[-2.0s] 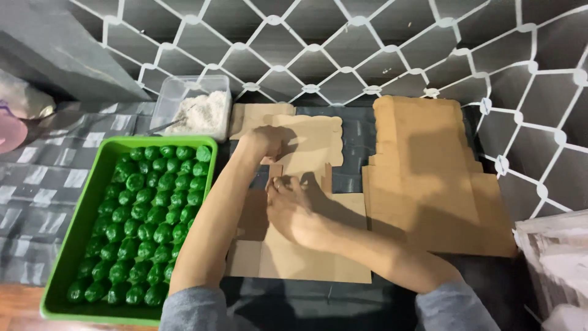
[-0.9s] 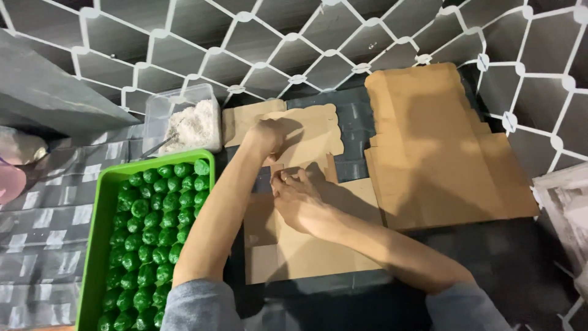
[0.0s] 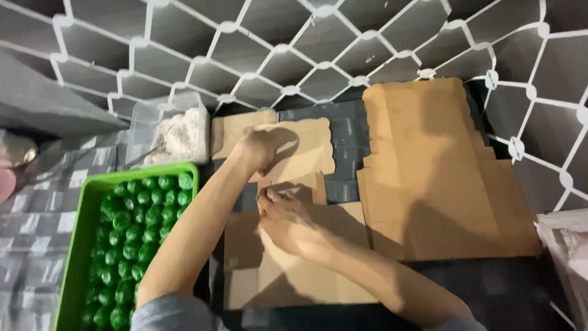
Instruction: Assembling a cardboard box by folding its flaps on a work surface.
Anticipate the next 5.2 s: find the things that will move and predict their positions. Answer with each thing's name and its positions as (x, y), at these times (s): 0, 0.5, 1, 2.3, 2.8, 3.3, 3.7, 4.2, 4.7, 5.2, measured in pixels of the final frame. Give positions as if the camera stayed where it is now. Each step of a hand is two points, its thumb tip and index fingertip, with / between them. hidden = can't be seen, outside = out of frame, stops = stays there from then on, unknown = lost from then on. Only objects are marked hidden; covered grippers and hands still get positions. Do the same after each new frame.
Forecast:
flat brown cardboard box blank: (294, 221) (294, 208) (293, 217) stops
left hand: (271, 154)/(271, 150) (274, 162)/(273, 143) (265, 168)/(265, 143) (263, 172)/(264, 161) (262, 173)/(264, 161) (262, 172)/(264, 160) (254, 169)/(261, 166) (260, 174)/(264, 162) stops
right hand: (271, 220)/(267, 213) (270, 215)/(266, 209) (269, 218)/(267, 214) (261, 219)/(259, 216) (268, 230)/(263, 223) (264, 236)/(258, 227) (284, 249)/(262, 223) (267, 235)/(258, 226) (266, 227)/(256, 223) (268, 218)/(263, 212)

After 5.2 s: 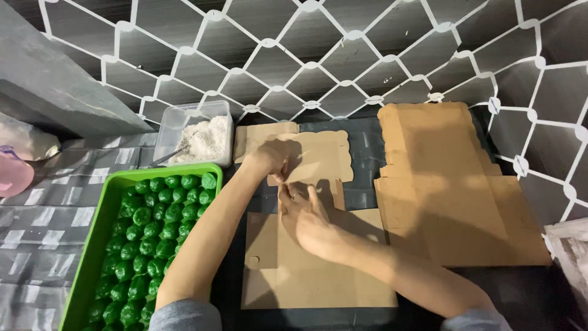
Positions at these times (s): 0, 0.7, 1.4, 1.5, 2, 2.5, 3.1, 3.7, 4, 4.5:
right hand: (295, 222)/(289, 216) (301, 237)/(291, 232) (287, 225)/(285, 215) (290, 233)/(287, 226) (296, 238)/(287, 232) (292, 233)/(284, 224) (291, 219)/(285, 213) (292, 227)/(286, 218) (289, 224)/(284, 217) (288, 218)/(285, 215)

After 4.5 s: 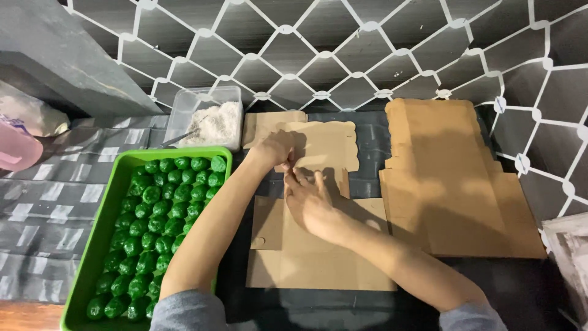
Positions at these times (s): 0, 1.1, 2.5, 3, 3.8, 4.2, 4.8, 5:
flat brown cardboard box blank: (319, 212) (319, 214) (324, 208) (328, 204) (328, 223) (325, 225) stops
left hand: (289, 172)/(290, 163) (285, 169)/(288, 161) (294, 119)/(298, 114) (325, 204)/(324, 184) (297, 175)/(291, 162) (323, 228)/(326, 196) (309, 221)/(327, 197) (307, 212)/(322, 198)
right hand: (296, 202)/(292, 200) (301, 218)/(289, 206) (361, 182)/(367, 148) (366, 170)/(363, 163) (374, 173)/(361, 166) (380, 181)/(362, 179) (306, 172)/(313, 166) (290, 170)/(298, 165)

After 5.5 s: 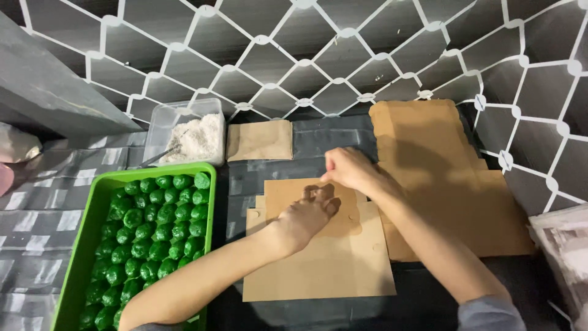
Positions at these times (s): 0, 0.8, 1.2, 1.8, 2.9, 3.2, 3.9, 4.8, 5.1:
left hand: (315, 214)/(333, 205) (325, 207)/(317, 203) (327, 208)/(323, 204) (313, 213)/(320, 205) (333, 213)/(324, 202) (332, 215)/(321, 197) (329, 211)/(317, 196) (327, 210)/(313, 192) (331, 214)/(317, 195)
right hand: (322, 182)/(329, 178) (335, 176)/(342, 173) (274, 182)/(279, 175) (327, 178)/(335, 173) (289, 185)/(293, 177) (291, 185)/(297, 176) (279, 183)/(285, 175) (284, 181)/(291, 175) (331, 178)/(337, 178)

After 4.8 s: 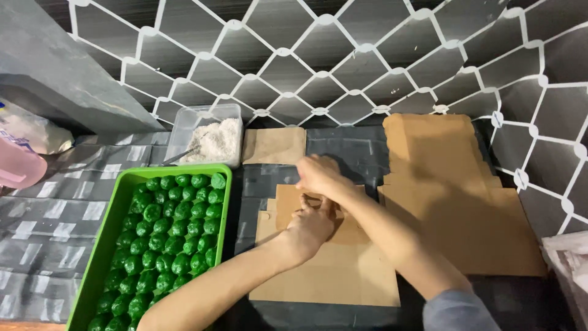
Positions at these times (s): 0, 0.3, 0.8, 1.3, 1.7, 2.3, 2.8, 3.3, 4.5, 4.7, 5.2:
left hand: (337, 220)/(324, 201) (341, 224)/(329, 205) (341, 225)/(332, 203) (343, 223)/(335, 202) (340, 224)/(333, 205) (339, 224)/(332, 206) (346, 232)/(338, 215) (334, 226)/(333, 212) (340, 226)/(340, 213) (319, 234)/(340, 213) (341, 224)/(342, 215)
right hand: (297, 189)/(304, 183) (343, 189)/(349, 189) (300, 190)/(306, 183) (308, 192)/(313, 185) (321, 191)/(327, 186) (285, 190)/(291, 181) (352, 186)/(356, 184) (296, 191)/(302, 182) (355, 190)/(362, 186) (324, 190)/(330, 185) (322, 190)/(327, 185)

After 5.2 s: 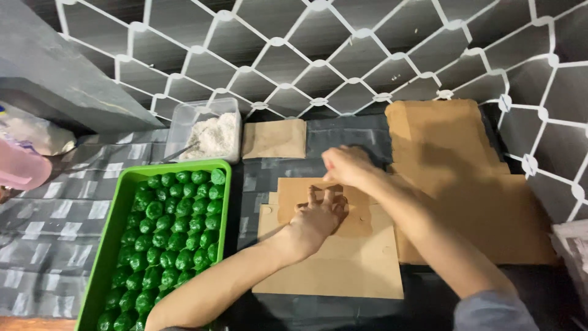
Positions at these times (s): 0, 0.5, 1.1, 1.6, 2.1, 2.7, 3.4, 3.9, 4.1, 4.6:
left hand: (344, 216)/(344, 206) (345, 218)/(342, 207) (345, 214)/(342, 206) (337, 218)/(341, 214) (333, 223)/(344, 211) (341, 219)/(344, 215) (340, 217)/(344, 212) (338, 218)/(344, 211) (345, 218)/(343, 212) (350, 217)/(345, 211)
right hand: (324, 181)/(329, 176) (306, 186)/(312, 178) (353, 181)/(359, 179) (286, 185)/(292, 175) (340, 186)/(344, 180) (328, 185)/(333, 177) (286, 184)/(292, 174) (349, 185)/(356, 181) (320, 189)/(325, 183) (315, 187)/(319, 180)

